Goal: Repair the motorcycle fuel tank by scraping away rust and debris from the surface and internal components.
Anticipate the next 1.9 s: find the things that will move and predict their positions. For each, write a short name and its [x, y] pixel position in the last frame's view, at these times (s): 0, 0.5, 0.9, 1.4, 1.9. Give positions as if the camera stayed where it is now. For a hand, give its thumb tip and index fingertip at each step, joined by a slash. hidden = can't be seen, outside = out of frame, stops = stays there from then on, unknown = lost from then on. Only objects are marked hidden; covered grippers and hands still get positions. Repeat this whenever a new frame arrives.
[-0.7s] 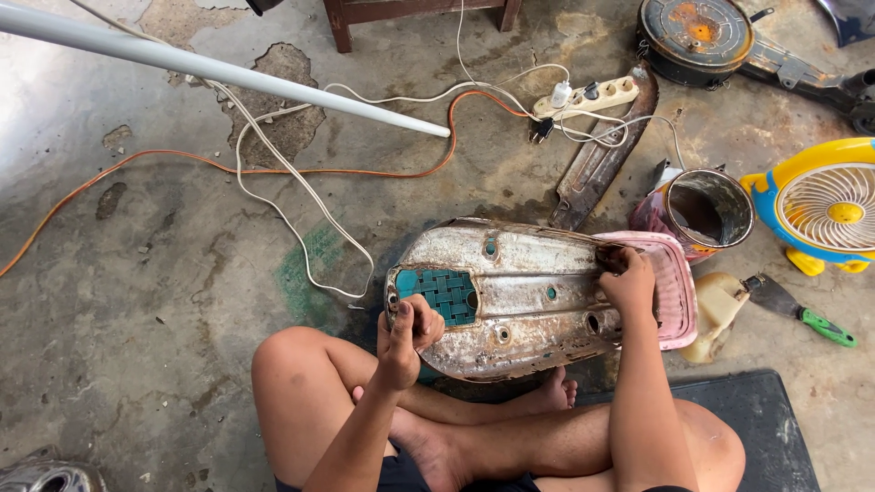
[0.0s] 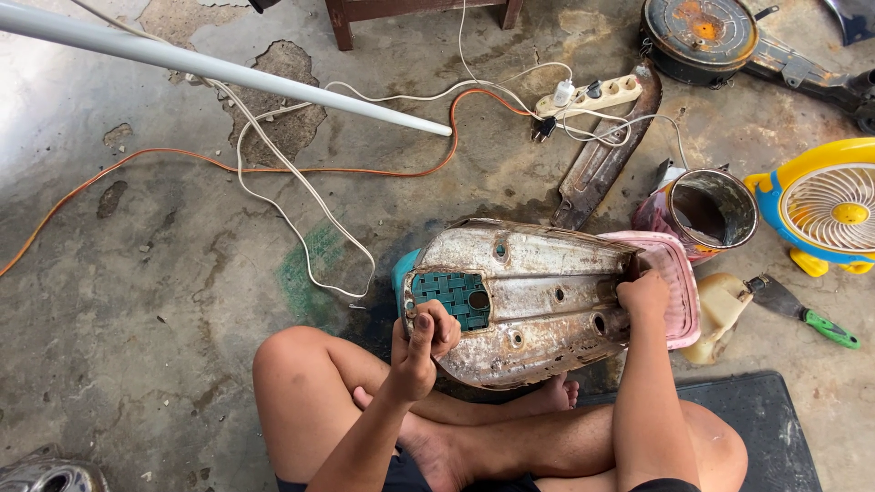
left hand: [423, 312]/[444, 344] [437, 302]/[458, 334] [433, 305]/[452, 337] [430, 305]/[449, 340] [423, 303]/[440, 339]
right hand: [630, 288]/[640, 280] [643, 293]/[649, 280] [626, 284]/[624, 267] [611, 279]/[613, 262] [594, 275]/[602, 252]

